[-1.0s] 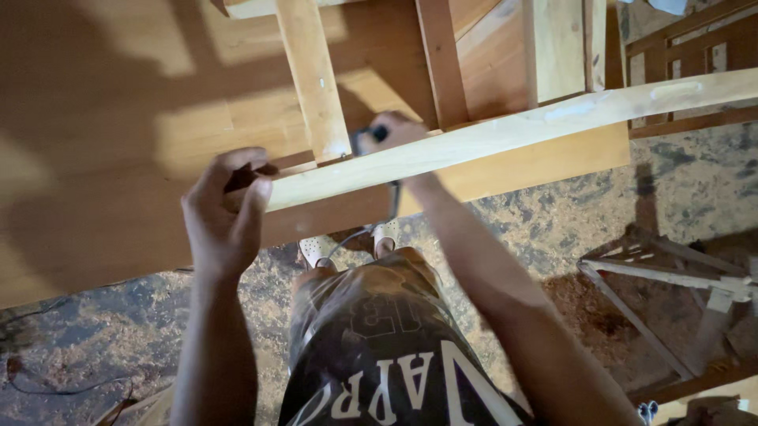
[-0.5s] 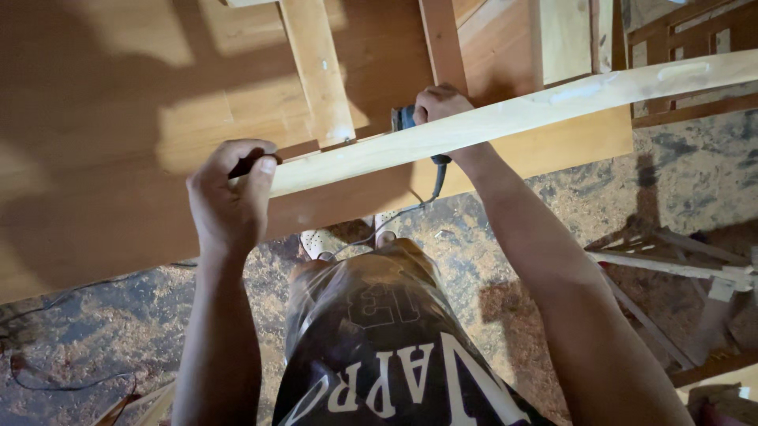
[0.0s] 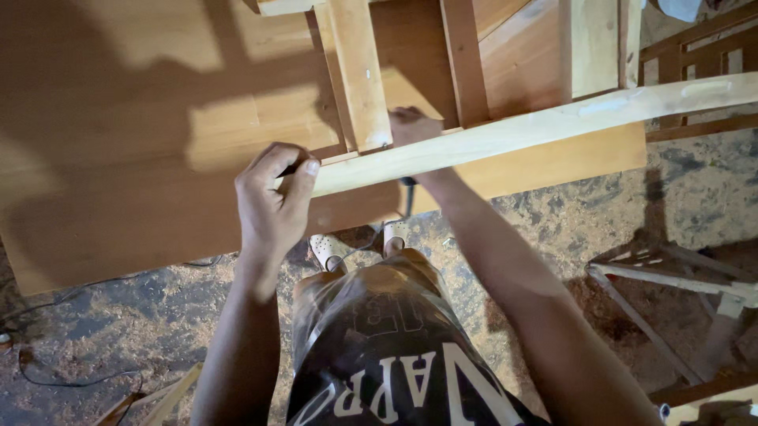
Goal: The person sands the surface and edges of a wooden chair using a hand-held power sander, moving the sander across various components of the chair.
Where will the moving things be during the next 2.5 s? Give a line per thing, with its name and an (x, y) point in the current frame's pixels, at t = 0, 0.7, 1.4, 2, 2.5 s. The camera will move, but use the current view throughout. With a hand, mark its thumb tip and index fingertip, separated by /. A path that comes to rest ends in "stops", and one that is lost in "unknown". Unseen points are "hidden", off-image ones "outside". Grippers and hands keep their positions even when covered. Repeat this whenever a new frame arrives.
blue hand-held power sander: (400, 140) (355, 144) (392, 151) (419, 156) (406, 144)
left hand: (310, 162)/(309, 160) (286, 161)/(294, 156) (388, 180)/(371, 147) (417, 173)/(413, 140) (402, 155)/(409, 121)
right hand: (383, 138)/(388, 132) (357, 131)/(372, 132) (378, 120)/(378, 125) (462, 233)/(447, 240) (457, 234)/(447, 240)

